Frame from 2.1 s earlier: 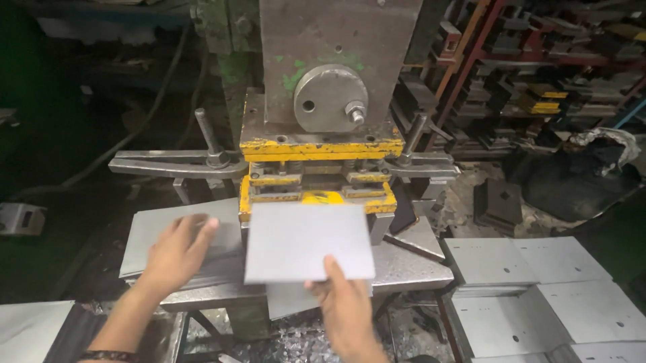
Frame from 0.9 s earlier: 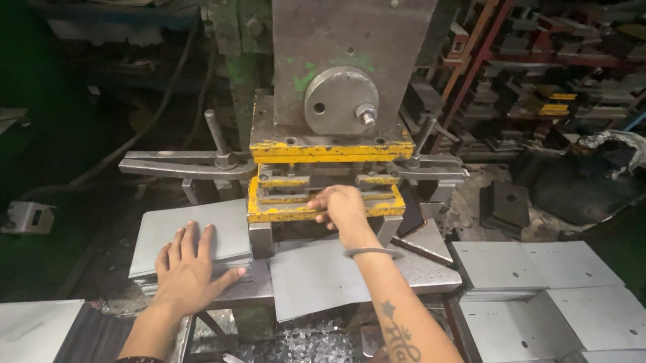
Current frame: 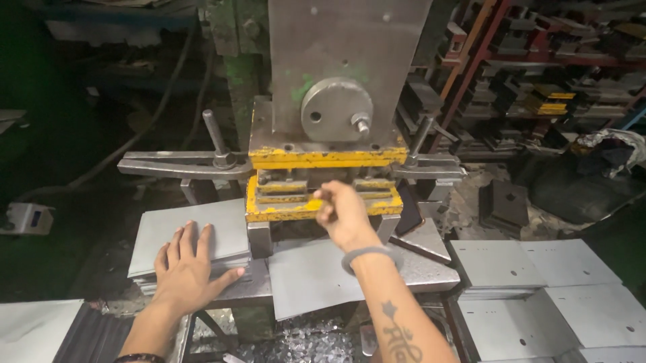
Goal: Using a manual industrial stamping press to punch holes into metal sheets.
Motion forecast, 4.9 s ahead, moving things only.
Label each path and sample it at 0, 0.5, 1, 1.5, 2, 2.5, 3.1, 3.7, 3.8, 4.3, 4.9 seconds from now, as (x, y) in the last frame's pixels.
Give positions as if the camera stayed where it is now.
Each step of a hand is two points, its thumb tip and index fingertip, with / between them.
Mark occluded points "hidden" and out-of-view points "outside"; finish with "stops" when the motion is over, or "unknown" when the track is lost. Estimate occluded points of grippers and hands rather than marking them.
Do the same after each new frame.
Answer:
grey metal sheet: (321, 190) (324, 195) (322, 274) (306, 280) stops
grey metal sheet: (190, 236) (190, 236) (185, 241) (170, 257) (244, 286) (324, 221) (324, 202) (321, 191) stops
left hand: (241, 272)/(205, 227) (239, 274)/(205, 225) (202, 275)/(198, 239) (199, 291)/(185, 255) (246, 240)/(217, 250) (209, 250)/(184, 229) (209, 254)/(185, 228) unknown
right hand: (327, 190)/(326, 191) (334, 199)/(334, 203) (342, 296)/(333, 311) (341, 306)/(331, 322) (283, 317)/(274, 312) (337, 242)/(332, 247) (337, 209)/(333, 211) (324, 189)/(314, 199) (324, 189)/(313, 198) (320, 188)/(309, 197) (329, 188)/(320, 194)

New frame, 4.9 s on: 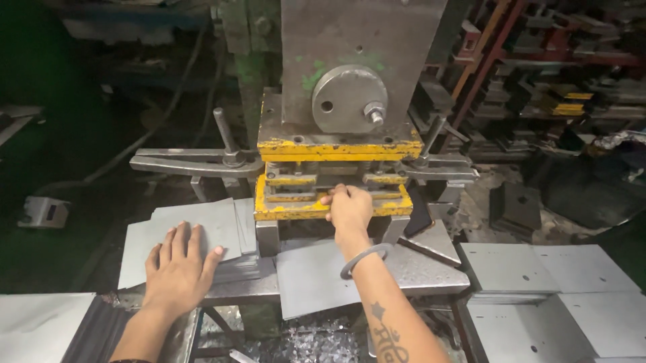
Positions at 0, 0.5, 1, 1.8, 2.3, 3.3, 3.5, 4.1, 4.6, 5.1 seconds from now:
grey metal sheet: (328, 189) (329, 188) (329, 187) (329, 276) (318, 277) stops
grey metal sheet: (195, 232) (195, 232) (195, 232) (188, 229) (280, 284) (328, 187) (331, 188) (329, 188) (329, 188) (337, 216)
left hand: (216, 251)/(193, 224) (217, 250)/(193, 224) (217, 251)/(191, 224) (208, 254)/(192, 224) (263, 236)/(250, 238) (238, 276)/(211, 222) stops
right hand: (339, 185)/(330, 192) (340, 188)/(332, 192) (332, 182)/(335, 185) (339, 307)/(331, 325) (291, 305)/(282, 300) (333, 193)/(322, 195) (338, 194)/(328, 194) (339, 192)/(329, 193) (335, 183)/(337, 188) (348, 240)/(344, 247)

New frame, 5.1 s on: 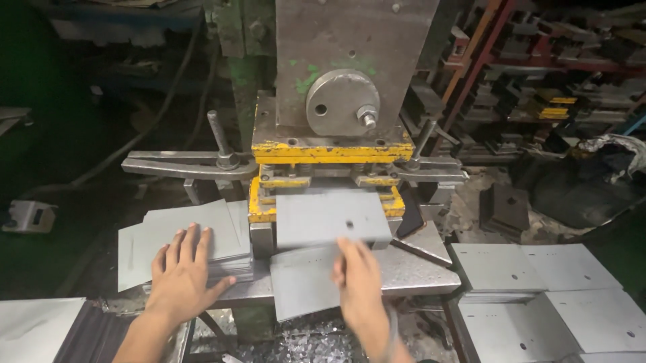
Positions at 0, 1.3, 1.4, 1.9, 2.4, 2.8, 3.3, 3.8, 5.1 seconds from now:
grey metal sheet: (331, 219) (315, 277) (315, 277) (315, 277) (315, 277) (315, 277) (315, 277) (315, 277) hidden
grey metal sheet: (182, 239) (327, 208) (323, 199) (326, 191) (324, 187) (327, 187) (329, 186) (321, 186) (315, 280)
grey metal sheet: hidden (195, 233) (195, 233) (195, 233) (195, 233) (195, 233) (195, 233) (195, 233) (224, 249)
left hand: (231, 278)/(205, 226) (232, 248)/(214, 224) (242, 261)/(214, 223) (249, 276)/(213, 222) (249, 274)/(213, 221) (250, 274)/(214, 221) (248, 275)/(212, 222) (247, 277)/(213, 221) (228, 214)/(196, 222)
right hand: (342, 242)/(338, 249) (349, 214)/(343, 212) (346, 207)/(341, 207) (332, 194)/(324, 192) (328, 194)/(317, 195) (329, 198)/(318, 195) (328, 191)/(328, 191) (334, 198)/(332, 190) (305, 297)/(294, 302)

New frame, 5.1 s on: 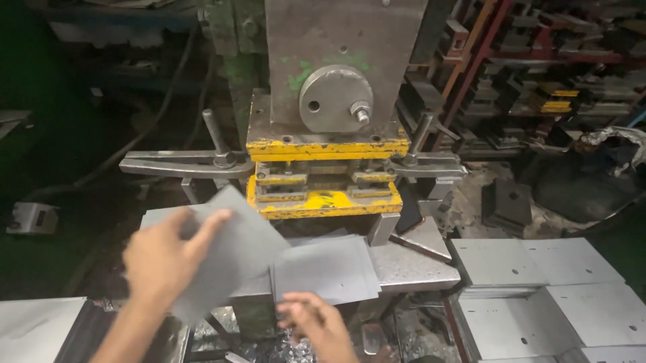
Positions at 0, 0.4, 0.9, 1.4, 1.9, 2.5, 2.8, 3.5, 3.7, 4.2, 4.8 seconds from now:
grey metal sheet: (220, 252) (312, 244) (325, 214) (312, 249) (326, 233) (325, 220) (322, 219) (316, 196) (324, 191) stops
left hand: (223, 217)/(191, 226) (225, 224)/(210, 219) (233, 256)/(199, 224) (249, 254)/(261, 214) (288, 244)/(297, 251) (270, 217)/(278, 221) (268, 214)/(275, 216) (234, 221)/(242, 223) (233, 236)/(218, 226) (241, 251)/(217, 224) (241, 250)/(216, 224)
right hand: (303, 299)/(291, 304) (322, 260)/(315, 252) (339, 228)/(338, 232) (350, 255)/(341, 253) (319, 275)/(304, 274) (334, 240)/(328, 250) (333, 240)/(326, 249) (322, 200)/(314, 204) (321, 196)/(312, 202) (323, 189)/(314, 198) (323, 195)/(315, 200)

